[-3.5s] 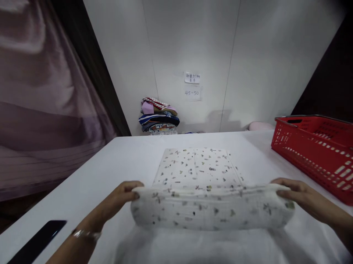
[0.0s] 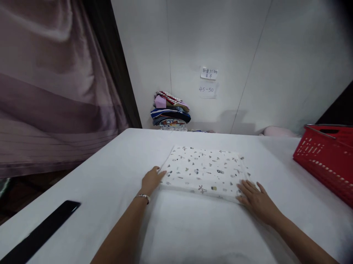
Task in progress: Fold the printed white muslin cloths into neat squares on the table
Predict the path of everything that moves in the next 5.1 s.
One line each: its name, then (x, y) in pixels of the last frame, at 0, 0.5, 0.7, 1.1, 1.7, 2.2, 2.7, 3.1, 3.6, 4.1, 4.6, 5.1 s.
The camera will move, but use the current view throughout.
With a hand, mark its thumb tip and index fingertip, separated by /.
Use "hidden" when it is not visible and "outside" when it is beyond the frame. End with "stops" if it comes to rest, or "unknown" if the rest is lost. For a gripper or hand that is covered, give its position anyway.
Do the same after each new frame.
printed white muslin cloth: (206, 172) (206, 172) (206, 172) (206, 172) (206, 172) (206, 172) (206, 172) (206, 172) (201, 171) (196, 171) (199, 166) (211, 166)
left hand: (164, 171)/(159, 169) (157, 180)/(156, 183) (158, 179)/(155, 185) (161, 177)/(159, 175) (178, 180)/(171, 170) (178, 180)/(172, 170) (167, 175)/(161, 170) (162, 174)/(159, 173) (163, 174)/(159, 179) (161, 174)/(158, 173) (165, 175)/(163, 176) (171, 164)/(170, 161)
right hand: (238, 200)/(235, 186) (227, 205)/(222, 189) (223, 207)/(218, 191) (225, 204)/(220, 189) (234, 183)/(234, 173) (233, 171)/(235, 165) (210, 157)/(209, 151) (197, 154)/(198, 147) (193, 154)/(192, 150) (176, 152)/(174, 144) (182, 139)/(177, 134) (198, 125)/(197, 123)

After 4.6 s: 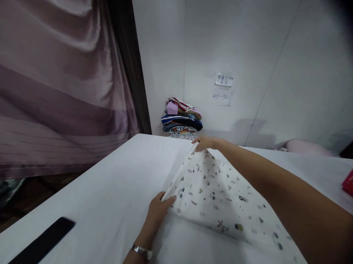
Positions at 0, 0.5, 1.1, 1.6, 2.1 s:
printed white muslin cloth: (222, 194) (246, 203) (293, 195) (292, 249) (301, 74)
left hand: (175, 196)/(172, 195) (184, 185)/(182, 179) (220, 126)/(209, 121) (225, 101)/(218, 104) (246, 35)/(239, 23)
right hand: (196, 152)/(191, 144) (220, 138)/(218, 134) (349, 93)/outside (335, 108)/(351, 102) outside

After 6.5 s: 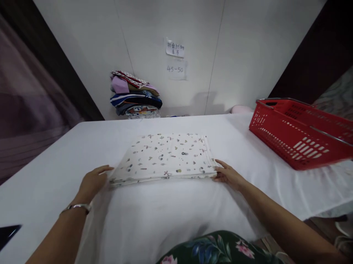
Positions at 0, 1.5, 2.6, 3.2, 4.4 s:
printed white muslin cloth: (168, 157) (172, 157) (177, 157) stops
left hand: (110, 170)/(116, 168) (208, 172)/(215, 166) (174, 174)/(180, 168) (132, 181)/(140, 172) (133, 188)/(140, 180)
right hand: (214, 168)/(215, 160) (218, 173)/(216, 160) (218, 171)/(218, 160) (219, 171)/(216, 165) (223, 168)/(219, 163)

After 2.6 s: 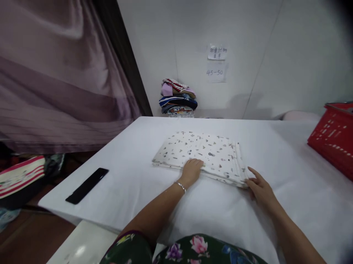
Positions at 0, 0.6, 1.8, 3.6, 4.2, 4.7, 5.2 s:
left hand: (198, 168)/(204, 165) (165, 164)/(171, 158) (165, 169)/(170, 164) (180, 149)/(177, 144) (184, 140)/(179, 134) (184, 141)/(181, 135) (184, 140)/(182, 134)
right hand: (245, 179)/(248, 168) (247, 179)/(245, 173) (253, 178)/(249, 173) (217, 141)/(222, 135) (209, 139)/(214, 133) (190, 142)/(191, 136) (222, 141)/(225, 136)

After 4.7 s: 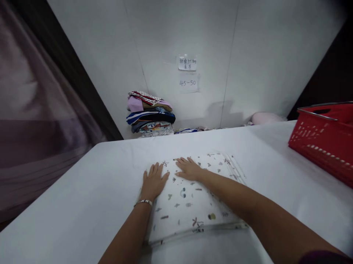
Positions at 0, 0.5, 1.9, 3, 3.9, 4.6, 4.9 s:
left hand: (167, 174)/(162, 164) (167, 172)/(163, 163) (149, 227)/(134, 216) (194, 237)/(198, 229) (166, 263)/(173, 254) (143, 251)/(134, 237) (138, 253)/(139, 236)
right hand: (177, 174)/(176, 163) (214, 163)/(215, 153) (261, 196)/(260, 182) (259, 215)/(250, 209) (207, 244)/(195, 235) stops

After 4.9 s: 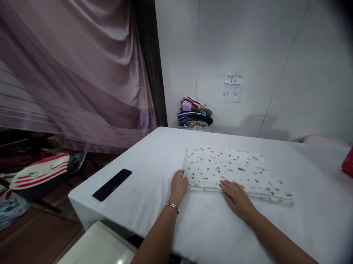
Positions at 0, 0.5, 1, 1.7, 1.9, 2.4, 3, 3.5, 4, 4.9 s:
left hand: (185, 178)/(185, 173) (188, 160)/(186, 164) (187, 158)/(186, 158) (189, 153)/(186, 156) (188, 154)/(185, 156) (187, 151)/(186, 155) (187, 149)/(186, 152) (185, 155)/(184, 157) (187, 161)/(184, 160) (190, 171)/(184, 166)
right hand: (226, 194)/(218, 185) (225, 194)/(218, 185) (225, 195)/(218, 185) (225, 196)/(218, 186) (225, 196)/(218, 186) (225, 196)/(218, 186) (226, 196)/(218, 185) (226, 196)/(218, 186) (227, 194)/(218, 185) (287, 187)/(287, 193)

